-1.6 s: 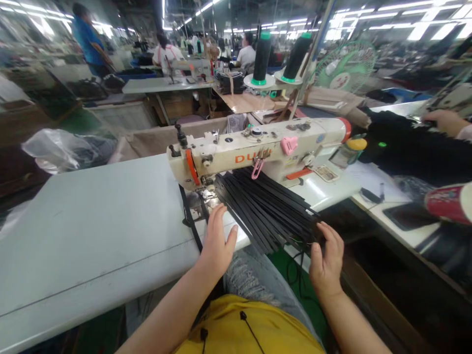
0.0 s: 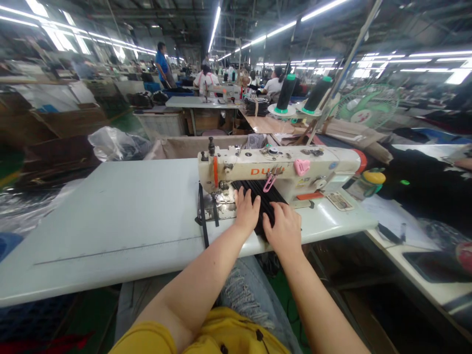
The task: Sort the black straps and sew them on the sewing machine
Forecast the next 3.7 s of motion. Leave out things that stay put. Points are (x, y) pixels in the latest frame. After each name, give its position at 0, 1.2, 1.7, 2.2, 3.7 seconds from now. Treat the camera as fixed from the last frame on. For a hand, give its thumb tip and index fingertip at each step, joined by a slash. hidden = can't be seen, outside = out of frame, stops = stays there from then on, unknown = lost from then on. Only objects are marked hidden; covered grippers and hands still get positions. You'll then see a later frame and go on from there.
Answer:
large pile of black straps: (261, 202) (271, 207) stops
left hand: (256, 197)/(251, 189) (198, 201)/(206, 199) (207, 212)/(218, 210) (206, 212)/(217, 209) (212, 212)/(215, 205)
right hand: (267, 213)/(272, 203) (248, 208)/(250, 207) (245, 209)/(248, 207) (247, 208)/(247, 206) (234, 263)/(239, 270)

